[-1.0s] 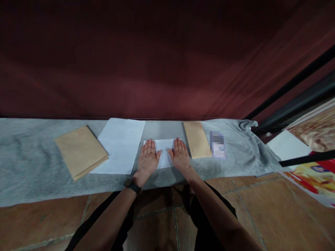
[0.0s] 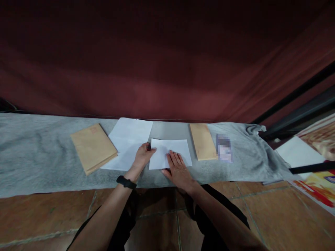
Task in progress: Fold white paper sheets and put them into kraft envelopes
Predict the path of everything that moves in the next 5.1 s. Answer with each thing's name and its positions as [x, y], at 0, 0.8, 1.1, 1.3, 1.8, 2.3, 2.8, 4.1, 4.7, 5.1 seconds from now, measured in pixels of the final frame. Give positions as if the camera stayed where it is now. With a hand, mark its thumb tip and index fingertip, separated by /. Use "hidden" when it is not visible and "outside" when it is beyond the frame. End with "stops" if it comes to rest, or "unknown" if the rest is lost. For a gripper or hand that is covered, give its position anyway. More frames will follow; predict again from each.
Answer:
folded white paper sheet: [170, 153] [166, 147] [165, 153] [166, 151] stops
left hand: [156, 150]/[154, 149] [161, 161]/[159, 164] [144, 156]/[146, 146] [154, 170]/[157, 158] [157, 154]/[154, 144] [162, 155]/[164, 145] [166, 157]/[168, 145] [177, 171]/[178, 163] [175, 171]/[177, 160] [169, 165]/[169, 154]
right hand: [162, 171]/[167, 156] [180, 161]/[169, 155] [181, 164]/[173, 160] [179, 161]/[175, 158] [179, 153]/[181, 143] [173, 154]/[172, 145] [165, 154]/[167, 145] [171, 155]/[171, 147] [172, 150]/[174, 141] [172, 158]/[175, 146]

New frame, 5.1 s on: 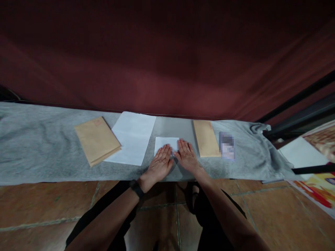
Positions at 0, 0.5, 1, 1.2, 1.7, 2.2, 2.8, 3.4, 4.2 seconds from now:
folded white paper sheet: [169, 144] [170, 147] [168, 148] [170, 144] [177, 144] [171, 149] [173, 147] [173, 150] [178, 146]
left hand: [172, 161]/[172, 149] [164, 148]/[160, 138] [161, 145]/[155, 135] [161, 140]/[161, 134] [168, 147]/[160, 134] [159, 147]/[158, 131] [179, 158]/[174, 145] [174, 160]/[172, 147] [168, 153]/[169, 142]
right hand: [175, 153]/[178, 142] [175, 161]/[180, 147] [171, 160]/[176, 145] [176, 152]/[175, 143] [179, 150]/[175, 148] [180, 148]/[174, 146] [174, 159]/[171, 146] [179, 155]/[181, 144] [169, 151]/[169, 142]

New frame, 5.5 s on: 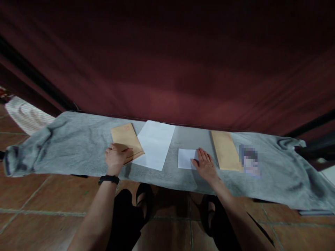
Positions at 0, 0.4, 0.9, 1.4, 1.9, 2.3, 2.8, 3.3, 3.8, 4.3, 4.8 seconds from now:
folded white paper sheet: [189, 159] [189, 159] [189, 159] [189, 159] hidden hidden hidden hidden [190, 159] [188, 160] [197, 147]
kraft envelope: [126, 141] [128, 138] [173, 144] [176, 149] [183, 159] [185, 160] [185, 160] [185, 158] [164, 151] stops
left hand: [132, 149]/[114, 146] [126, 143]/[120, 145] [176, 155]/[173, 150] [185, 164]/[182, 170] [187, 179]/[191, 150] [187, 179]/[191, 151] [186, 171]/[192, 149] [186, 169]/[189, 147] [165, 161]/[169, 140] [162, 165]/[165, 142] [164, 163]/[166, 139]
right hand: [193, 160]/[198, 151] [193, 159]/[197, 150] [184, 156]/[181, 154] [190, 153]/[189, 153] [197, 159]/[194, 158] [199, 161]/[195, 158] [203, 156]/[203, 153] [205, 154]/[199, 158] [197, 161]/[203, 157] [198, 159]/[200, 159] [211, 147]/[215, 149]

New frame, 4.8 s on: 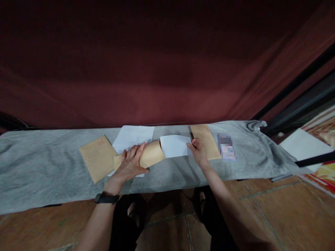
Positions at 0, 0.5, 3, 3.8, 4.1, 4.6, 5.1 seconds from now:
kraft envelope: [140, 158] [144, 155] [170, 145] [169, 148] stops
left hand: [146, 169]/[144, 144] [148, 166]/[147, 142] [167, 159]/[165, 148] [170, 171]/[173, 161] [170, 170]/[173, 162] [168, 168]/[172, 162] [174, 145]/[173, 137]
right hand: [189, 143]/[193, 144] [187, 148]/[191, 153] [179, 159]/[178, 157] [180, 167]/[175, 162] [180, 167]/[176, 162] [180, 167]/[175, 162] [180, 163]/[176, 162]

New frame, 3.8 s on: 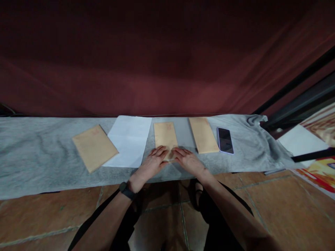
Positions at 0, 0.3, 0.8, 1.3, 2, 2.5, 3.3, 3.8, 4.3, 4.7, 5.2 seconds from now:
left hand: [167, 163]/[170, 153] [166, 162]/[169, 154] [164, 160]/[169, 154] [171, 138]/[170, 129] [175, 148]/[176, 139] [174, 153]/[178, 146] [174, 155]/[175, 145] [168, 157]/[173, 153] [164, 157]/[161, 147] [162, 158]/[159, 145] [169, 150]/[165, 139]
right hand: [177, 159]/[171, 154] [177, 159]/[172, 154] [176, 159]/[172, 154] [177, 155]/[172, 155] [179, 154]/[174, 155] [180, 151]/[177, 153] [180, 156]/[177, 156] [179, 155]/[176, 154] [169, 170]/[172, 154] [172, 167]/[177, 153] [176, 158]/[175, 151]

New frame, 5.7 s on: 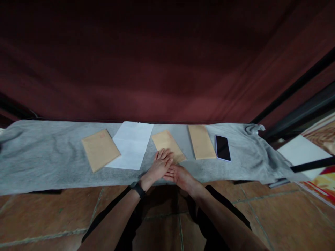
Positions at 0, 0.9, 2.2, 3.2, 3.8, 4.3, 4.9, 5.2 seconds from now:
left hand: [171, 160]/[174, 155] [171, 137]/[172, 132] [162, 170]/[171, 162] [178, 156]/[179, 147] [182, 180]/[183, 166] [184, 186]/[183, 168] [183, 189]/[182, 169] [182, 190]/[180, 170]
right hand: [169, 164]/[163, 170] [175, 166]/[174, 155] [172, 171]/[169, 164] [183, 156]/[179, 156] [178, 154]/[173, 152] [168, 152]/[169, 143] [169, 150]/[173, 140] [173, 154]/[176, 144]

